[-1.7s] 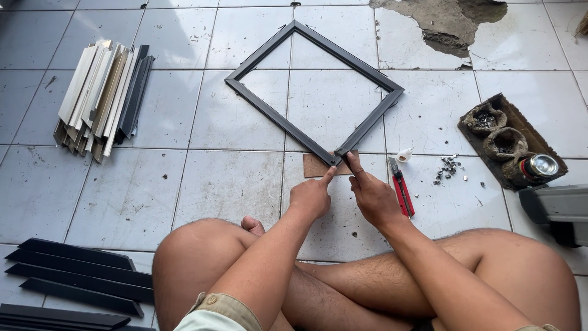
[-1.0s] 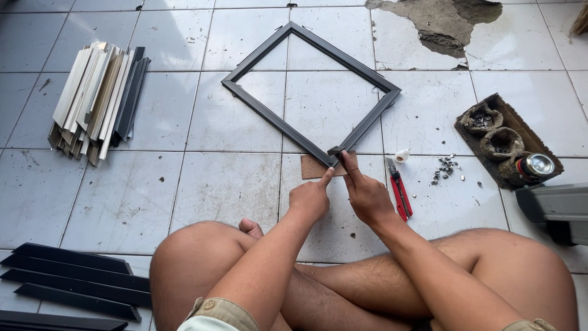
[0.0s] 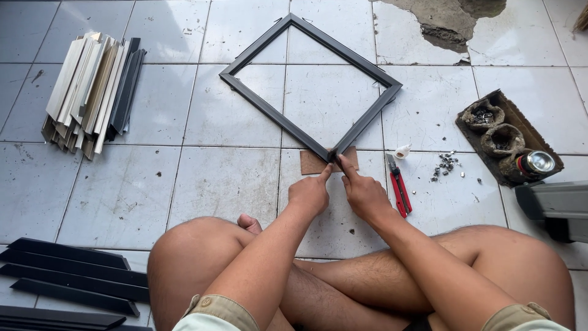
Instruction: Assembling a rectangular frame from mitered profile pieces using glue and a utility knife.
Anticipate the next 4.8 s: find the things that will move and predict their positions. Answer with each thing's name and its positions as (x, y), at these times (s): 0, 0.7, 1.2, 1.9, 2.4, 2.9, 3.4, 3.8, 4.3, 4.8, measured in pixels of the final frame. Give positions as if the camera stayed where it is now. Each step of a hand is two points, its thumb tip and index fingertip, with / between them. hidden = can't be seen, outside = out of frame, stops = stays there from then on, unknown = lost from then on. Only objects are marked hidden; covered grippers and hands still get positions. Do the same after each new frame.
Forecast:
dark gray rectangular frame: (311, 86) (307, 87) (312, 88) (309, 84) (346, 84) (286, 86) (319, 88) (324, 89) (328, 77) (332, 85)
small wooden-handled hammer: (352, 177) (360, 183) (346, 211) stops
left hand: (320, 192)/(327, 168) (318, 177)/(324, 165) (314, 165)/(314, 157) (294, 142)/(296, 142) (275, 140)/(289, 143) (291, 132)/(300, 131) (308, 138)/(303, 139) (306, 142)/(304, 142) (337, 172)/(338, 175) (327, 195)/(324, 175)
right hand: (347, 177)/(340, 157) (353, 181)/(357, 194) (357, 162)/(343, 146) (351, 139)/(358, 121) (408, 113)/(405, 117) (352, 163)/(343, 160) (338, 157)/(331, 172) (348, 152)/(346, 156) (346, 135)/(342, 148) (341, 152)/(339, 169)

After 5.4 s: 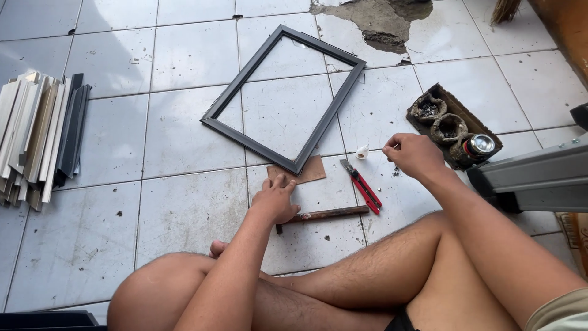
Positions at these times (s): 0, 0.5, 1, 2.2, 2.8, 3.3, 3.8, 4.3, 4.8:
small wooden-handled hammer: (322, 214) (322, 214) (322, 214) (322, 214) (302, 218) (326, 172) (313, 174) (315, 168) (313, 177)
left hand: (296, 207)/(292, 184) (298, 203)/(294, 181) (298, 201)/(292, 179) (293, 202)/(289, 178) (275, 170)/(275, 178) (283, 194)/(284, 172) (288, 196)/(290, 176) stops
right hand: (391, 150)/(391, 153) (381, 192)/(382, 190) (344, 180)/(343, 175) (295, 163)/(289, 143) (301, 226)/(302, 213) (320, 178)/(319, 162) (311, 176)/(299, 156) (312, 171)/(301, 148) (309, 177)/(293, 157)

